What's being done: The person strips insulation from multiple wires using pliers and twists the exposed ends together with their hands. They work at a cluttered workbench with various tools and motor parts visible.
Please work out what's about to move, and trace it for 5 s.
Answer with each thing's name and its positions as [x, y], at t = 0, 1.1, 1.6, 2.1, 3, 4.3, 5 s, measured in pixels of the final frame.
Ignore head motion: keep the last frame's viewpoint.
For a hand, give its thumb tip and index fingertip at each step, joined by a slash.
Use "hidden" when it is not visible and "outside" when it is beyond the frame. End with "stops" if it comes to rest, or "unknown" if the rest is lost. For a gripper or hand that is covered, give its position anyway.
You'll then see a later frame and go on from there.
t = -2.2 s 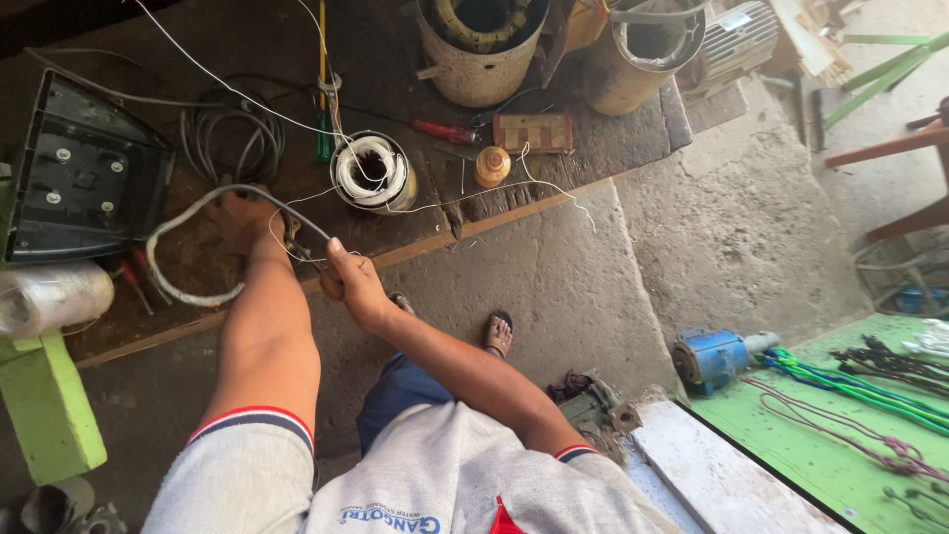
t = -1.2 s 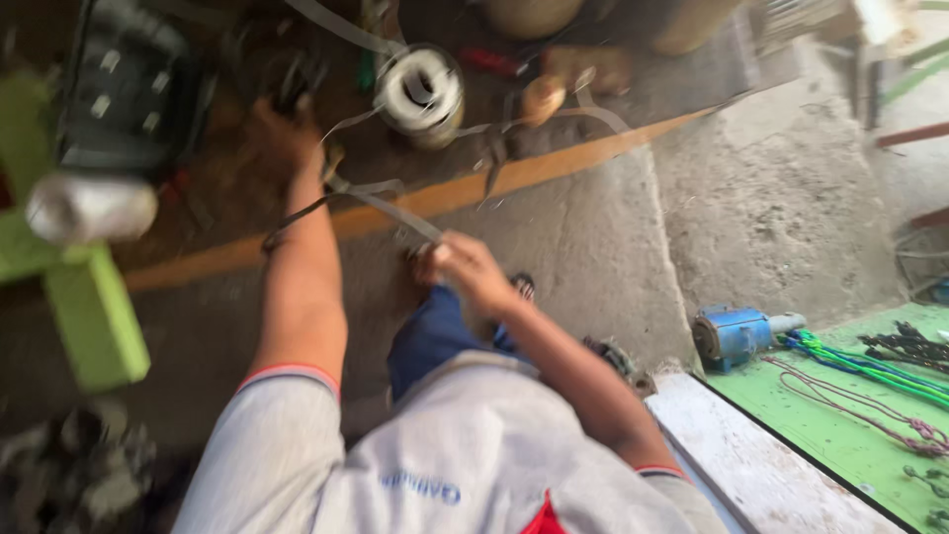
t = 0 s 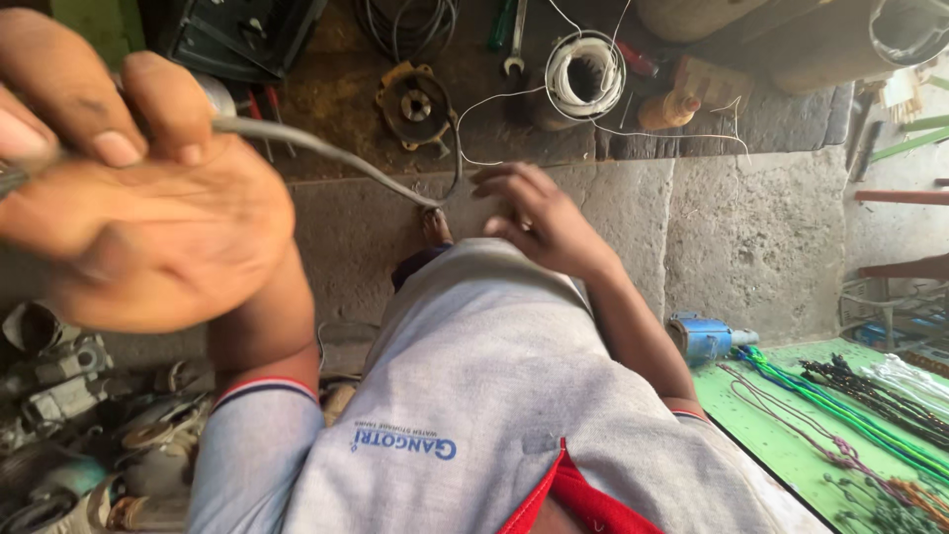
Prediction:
grey electrical cable: [319, 145] [628, 124] [515, 168] [279, 244] [192, 236] [439, 148] [525, 220]
long red-handled cutters: [264, 111] [264, 111] [264, 111] [264, 111] [272, 124] [489, 173] [539, 204]
left hand: [74, 117]/[150, 79] [616, 157]/[615, 151] [490, 205]/[502, 199] [267, 288]/[294, 279] [184, 273]/[203, 262] [428, 171]/[426, 157] [520, 235]/[525, 220]
right hand: [482, 232]/[479, 196] [732, 82]/[725, 53] [642, 132]/[629, 124] [359, 191]/[351, 186] [278, 184]/[294, 147] [538, 262]/[477, 189] [594, 284]/[559, 241]

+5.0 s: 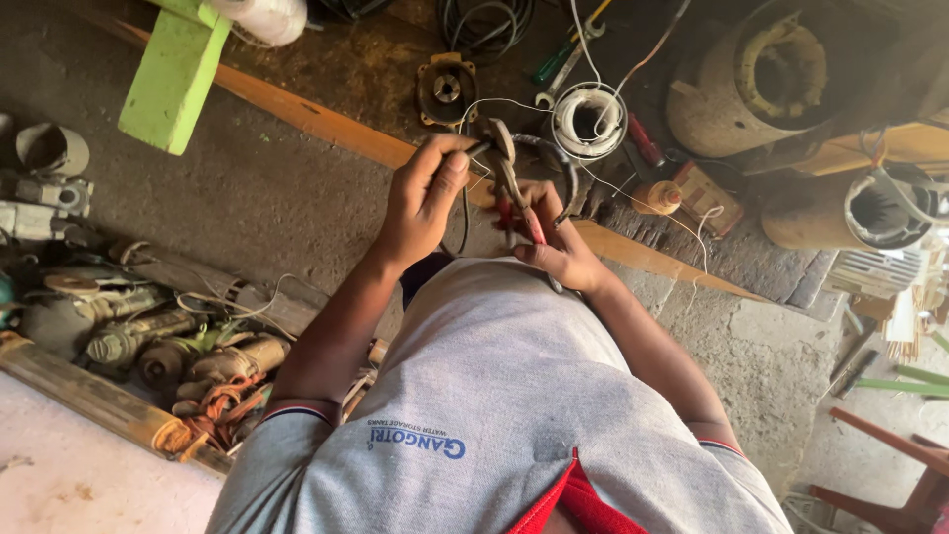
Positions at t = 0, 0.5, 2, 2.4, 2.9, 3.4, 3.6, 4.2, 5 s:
grey electrical cable: [474, 151] [417, 210] [244, 102] [305, 66] [402, 87] [454, 136] [457, 142] [454, 135] [422, 179]
long red-handled cutters: [513, 185] [477, 180] [382, 55] [389, 51] stops
left hand: [463, 160]/[477, 155] [412, 143]/[434, 132] [238, 48]/[259, 59] [293, 78]/[287, 82] [374, 138]/[371, 157] [436, 231]/[429, 212] [465, 230]/[451, 214] [463, 213]/[430, 203] [386, 155]/[422, 159]
right hand: [519, 254]/[505, 201] [476, 243]/[471, 203] [339, 47]/[352, 39] [349, 27]/[345, 20] [394, 133]/[396, 175] [465, 192]/[462, 238] [479, 188]/[480, 234] [550, 183]/[520, 175] [488, 181]/[488, 180]

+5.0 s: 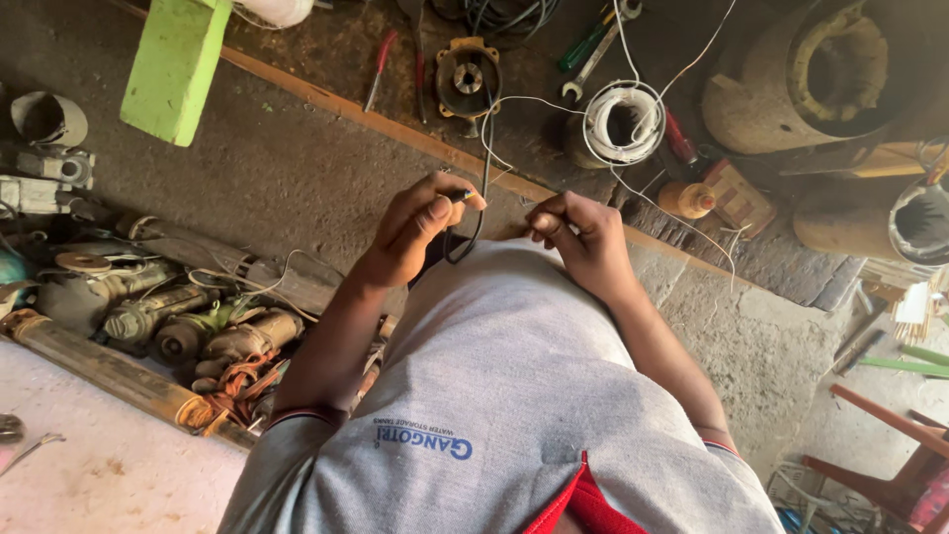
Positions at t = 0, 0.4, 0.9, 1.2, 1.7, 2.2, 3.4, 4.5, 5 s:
grey electrical cable: [479, 225] [436, 165] [412, 170] [421, 189] [482, 196] [528, 202] [459, 175] [357, 143] [324, 149]
left hand: [447, 205]/[477, 201] [391, 202]/[433, 192] [326, 122]/[345, 129] [320, 109]/[330, 132] [348, 111]/[357, 156] [434, 155]/[426, 188] [317, 159]/[350, 189] [243, 185]/[273, 195] [239, 186]/[260, 189]
right hand: [537, 218]/[536, 216] [485, 194]/[483, 185] [445, 176]/[445, 167] [455, 177]/[453, 168] [514, 200]/[518, 193] [591, 218]/[604, 205] [458, 166]/[459, 151] unknown

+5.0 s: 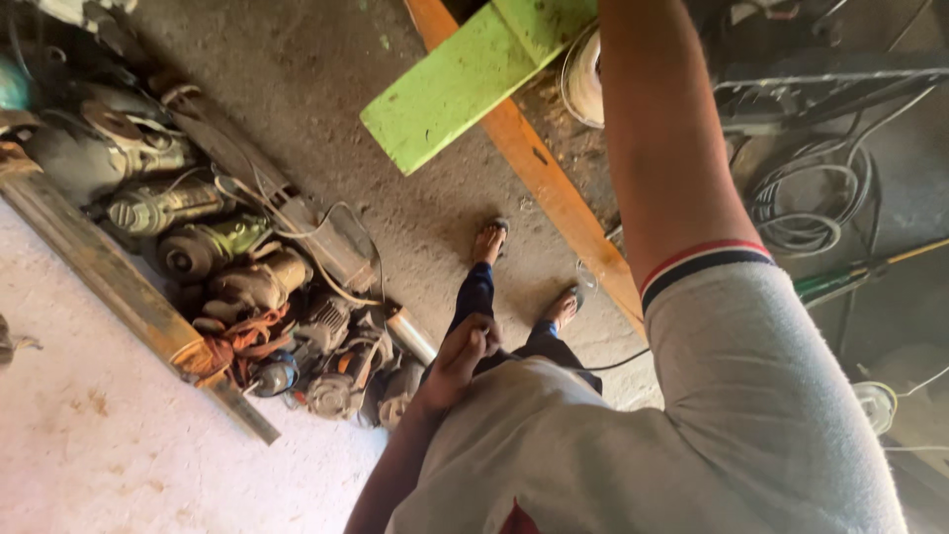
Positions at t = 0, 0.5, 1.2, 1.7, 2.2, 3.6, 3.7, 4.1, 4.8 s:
grey electrical cable: [601, 366] [665, 468] outside outside outside [857, 463] [861, 465] outside outside
left hand: [482, 332]/[498, 341] [559, 345]/[564, 330] outside outside outside [882, 464]/[879, 475] [885, 466]/[879, 478] [899, 531]/outside outside

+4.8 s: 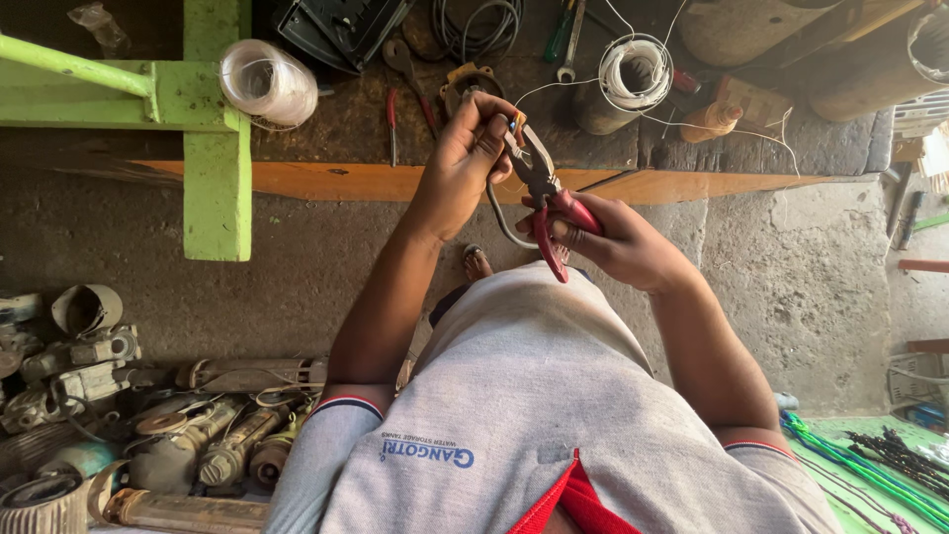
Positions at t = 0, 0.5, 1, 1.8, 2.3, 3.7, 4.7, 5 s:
grey electrical cable: [504, 225] [505, 213] [499, 222] [516, 151] [495, 149] [514, 205] [500, 160] [500, 215]
red-handled combination pliers: [549, 196] [549, 206] [562, 205] [556, 141] [524, 144] [554, 167] [519, 161] [542, 168]
left hand: [501, 122]/[516, 121] [506, 127]/[511, 124] [515, 133]/[511, 127] [524, 46]/[540, 61] [498, 74]/[496, 72] [529, 81]/[548, 88] [501, 75]/[502, 68] [504, 69]/[528, 85]
right hand: [551, 235]/[532, 209] [552, 245]/[524, 219] [558, 242]/[543, 222] [542, 154]/[542, 168] [506, 161]/[514, 170] [547, 188]/[533, 170] [500, 186]/[516, 186] [527, 202]/[536, 190]

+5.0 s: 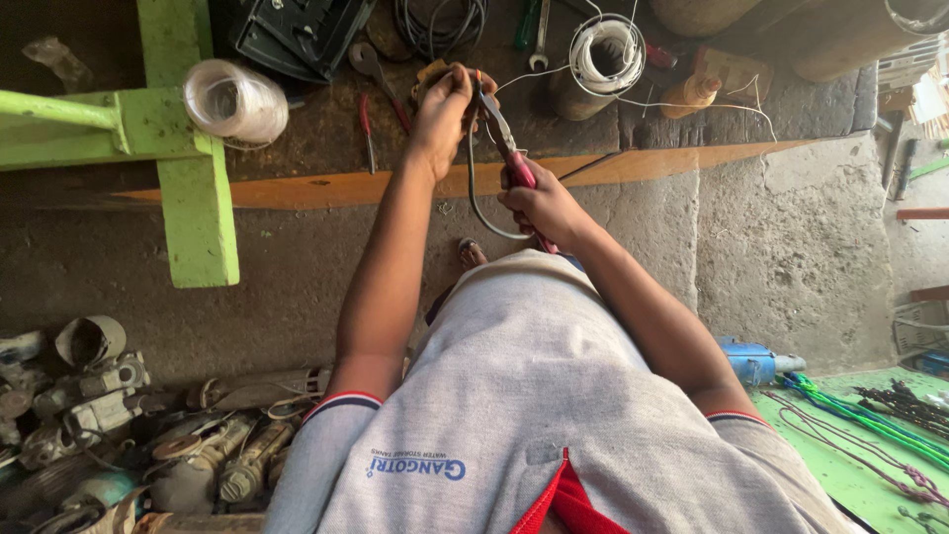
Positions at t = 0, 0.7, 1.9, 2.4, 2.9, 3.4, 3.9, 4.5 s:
grey electrical cable: [476, 211] [511, 190] [617, 248] [810, 119] [835, 204] [804, 156] [655, 180] [543, 199]
red-handled combination pliers: [513, 160] [541, 245] [734, 401] [890, 245] outside [861, 265] [684, 181] [579, 185]
left hand: [464, 62]/[490, 76] [475, 213]/[458, 197] [626, 429]/[557, 396] [759, 245]/[836, 162] [923, 373]/[839, 385] [795, 279]/[730, 243] [611, 112]/[627, 92] [487, 62]/[496, 131]
right hand: [501, 196]/[509, 183] [549, 260]/[564, 240] [772, 402]/[766, 345] [913, 256]/[928, 221] outside [891, 268]/[874, 242] [670, 209]/[687, 198] [581, 210]/[593, 197]

